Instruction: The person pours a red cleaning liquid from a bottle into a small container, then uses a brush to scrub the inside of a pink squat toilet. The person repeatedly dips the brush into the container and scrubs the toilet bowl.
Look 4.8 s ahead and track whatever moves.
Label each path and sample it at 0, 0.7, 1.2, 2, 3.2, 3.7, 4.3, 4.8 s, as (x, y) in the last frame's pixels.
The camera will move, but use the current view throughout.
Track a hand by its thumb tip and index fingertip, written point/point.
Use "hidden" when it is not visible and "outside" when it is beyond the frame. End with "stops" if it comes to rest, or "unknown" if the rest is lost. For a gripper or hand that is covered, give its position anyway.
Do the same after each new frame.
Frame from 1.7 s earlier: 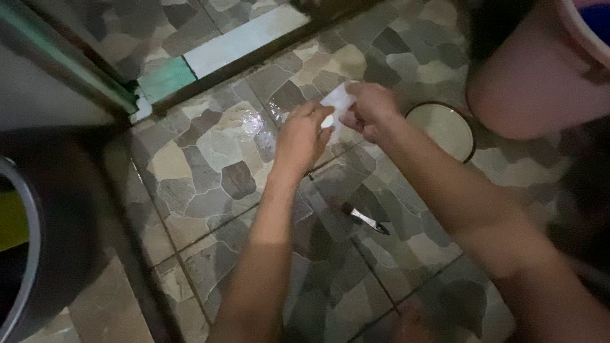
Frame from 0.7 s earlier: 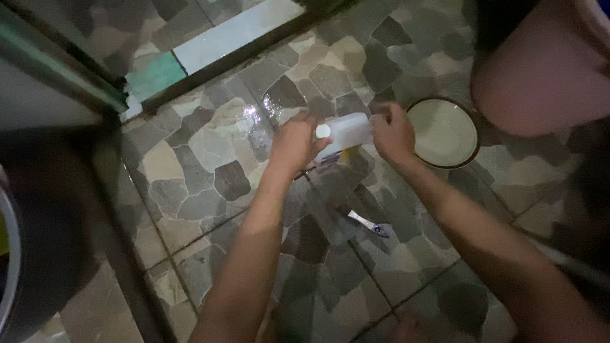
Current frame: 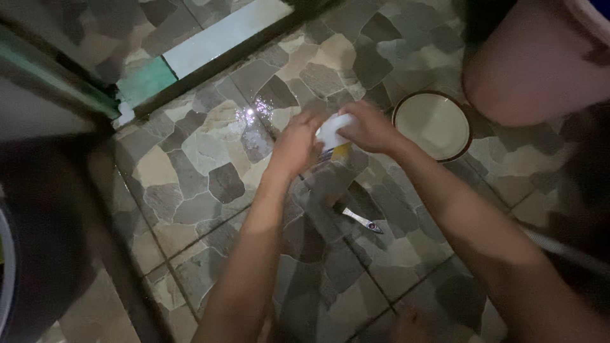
white plastic jug with blue and yellow label: (333, 139) (335, 139) (349, 132) (360, 138) (345, 141) (347, 144) (352, 148) (352, 148)
small white screw cap: (319, 133) (308, 120) (298, 107) hidden hidden hidden hidden hidden
left hand: (322, 145)/(327, 117) (324, 110)/(309, 104) (311, 103)/(314, 96) (323, 110)/(322, 102) (315, 125)/(309, 127) (321, 129)/(321, 122) (330, 133)/(330, 126) (331, 133)/(329, 127)
right hand: (339, 133)/(340, 116) (339, 131)/(348, 122) (358, 108)/(366, 106) (358, 114)/(370, 110) (342, 135)/(354, 122) (346, 138)/(355, 123) (354, 142)/(359, 126) (357, 144)/(361, 126)

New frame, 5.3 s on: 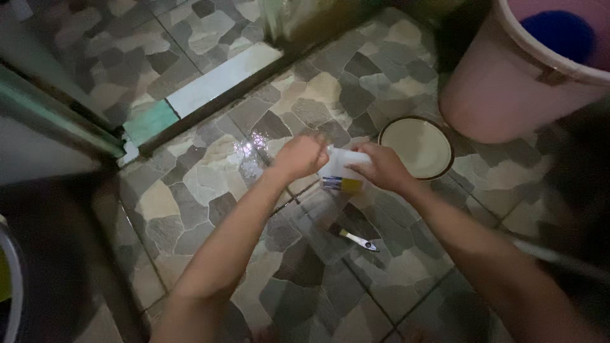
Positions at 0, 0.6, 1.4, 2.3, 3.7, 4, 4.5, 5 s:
white plastic jug with blue and yellow label: (343, 171) (367, 188) (378, 205) (374, 211) (371, 208) (372, 208) (374, 206) (363, 182)
left hand: (323, 154)/(321, 143) (294, 156)/(291, 155) (305, 182)/(303, 178) (303, 178)/(302, 175) (329, 180)/(327, 172) (331, 183)/(330, 175) (329, 179)/(329, 171) (307, 161)/(307, 158)
right hand: (349, 167)/(353, 154) (360, 185)/(357, 172) (356, 204)/(361, 187) (354, 209)/(352, 192) (355, 208)/(358, 191) (357, 206)/(364, 190) (355, 206)/(359, 189) (349, 181)/(351, 166)

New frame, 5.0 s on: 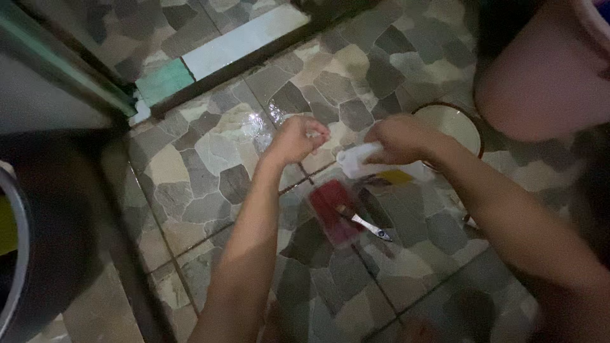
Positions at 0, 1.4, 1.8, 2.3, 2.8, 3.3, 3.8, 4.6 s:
white plastic jug with blue and yellow label: (383, 168) (358, 139) (356, 143) (358, 141) (357, 133) (357, 132) (360, 134) (415, 168)
small white screw cap: hidden hidden hidden (334, 111) (335, 101) (340, 94) (336, 101) (411, 166)
left hand: (327, 140)/(327, 137) (337, 116)/(333, 120) (327, 91)/(313, 95) (346, 114)/(333, 105) (345, 103)/(337, 89) (343, 107)/(348, 78) (343, 109)/(338, 80) (374, 116)/(378, 95)
right hand: (369, 166)/(372, 150) (355, 137)/(354, 116) (357, 140)/(362, 125) (357, 135)/(362, 119) (357, 127)/(362, 109) (360, 120)/(366, 102) (358, 124)/(363, 110) (448, 192)/(432, 181)

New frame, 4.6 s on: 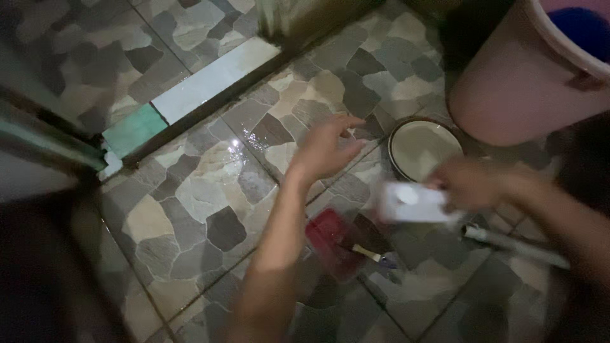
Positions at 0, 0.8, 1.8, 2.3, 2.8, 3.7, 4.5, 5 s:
white plastic jug with blue and yellow label: (416, 203) (545, 336) (545, 336) (545, 336) (545, 336) hidden hidden hidden
small white screw cap: (408, 195) outside outside outside outside hidden hidden hidden
clear rectangular plastic container: (335, 244) (335, 244) (323, 220) (309, 179) (221, 56) hidden hidden hidden
small paintbrush with purple-tipped handle: (368, 253) (368, 253) hidden hidden (290, 56) hidden hidden hidden
left hand: (362, 145)/(362, 124) (354, 166)/(352, 146) (302, 182)/(291, 189) (304, 189)/(307, 180) (203, 119)/(229, 112) unknown
right hand: (445, 211)/(427, 201) (460, 267)/(466, 252) (318, 249)/(339, 195) (299, 201)/(314, 148) (218, 72)/outside unknown

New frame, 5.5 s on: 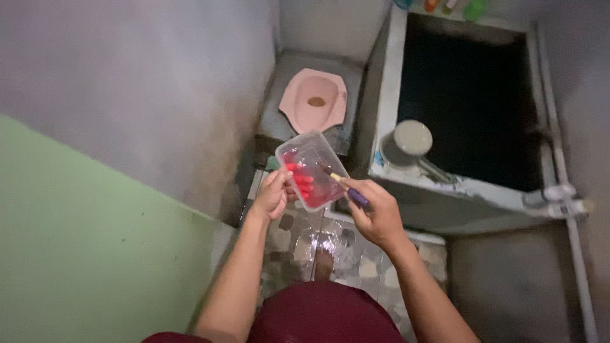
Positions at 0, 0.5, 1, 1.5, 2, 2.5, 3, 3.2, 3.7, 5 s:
clear rectangular plastic container: (313, 170) (301, 122) (307, 86) (304, 79) (299, 99) (294, 113) (291, 121) stops
small paintbrush with purple-tipped handle: (344, 185) (326, 120) (341, 82) (340, 77) (336, 98) (343, 127) (336, 131) (332, 133) (335, 133) (346, 121)
left hand: (289, 171)/(300, 169) (279, 125)/(290, 121) (286, 88)/(294, 86) (287, 77)/(295, 80) (285, 103)/(288, 102) (283, 111)/(289, 114) (281, 118)/(285, 122) (280, 122)/(283, 130) (275, 124)/(280, 129) (280, 120)/(281, 124)
right hand: (347, 201)/(342, 182) (333, 134)/(326, 116) (354, 82)/(350, 81) (351, 75)/(348, 78) (345, 97)/(339, 97) (346, 127)/(345, 128) (337, 133)/(336, 133) (335, 133)/(334, 134) (335, 134)/(334, 135) (347, 121)/(345, 122)

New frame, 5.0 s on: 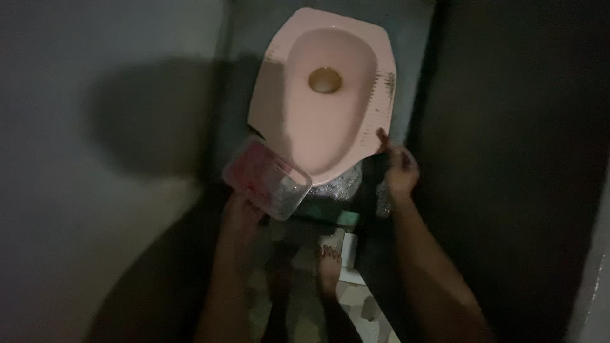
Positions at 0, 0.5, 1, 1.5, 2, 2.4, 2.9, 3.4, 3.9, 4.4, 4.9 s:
clear rectangular plastic container: (267, 177) (274, 168) (273, 165) (258, 161) (254, 166) (244, 169) (238, 166) (237, 165) (235, 161) (231, 159) (237, 163)
small paintbrush with purple-tipped handle: (392, 147) (395, 132) (397, 120) (395, 124) (393, 125) (395, 131) (394, 129) (390, 121) (375, 129) (388, 131) (306, 156)
left hand: (250, 184)/(255, 175) (256, 175)/(264, 167) (257, 173)/(262, 165) (246, 166)/(257, 167) (242, 169)/(250, 166) (241, 176)/(243, 170) (234, 171)/(234, 171) (232, 172)/(233, 176) (261, 161)/(254, 158) (261, 152)/(259, 148) (240, 181)/(233, 179)
right hand: (395, 150)/(389, 148) (393, 137)/(394, 134) (397, 121)/(393, 117) (396, 125)/(396, 121) (394, 126)/(400, 124) (395, 135)/(395, 137) (391, 130)/(393, 129) (391, 118)/(393, 118) (388, 125)/(382, 127) (397, 134)/(393, 137) (312, 157)/(312, 155)

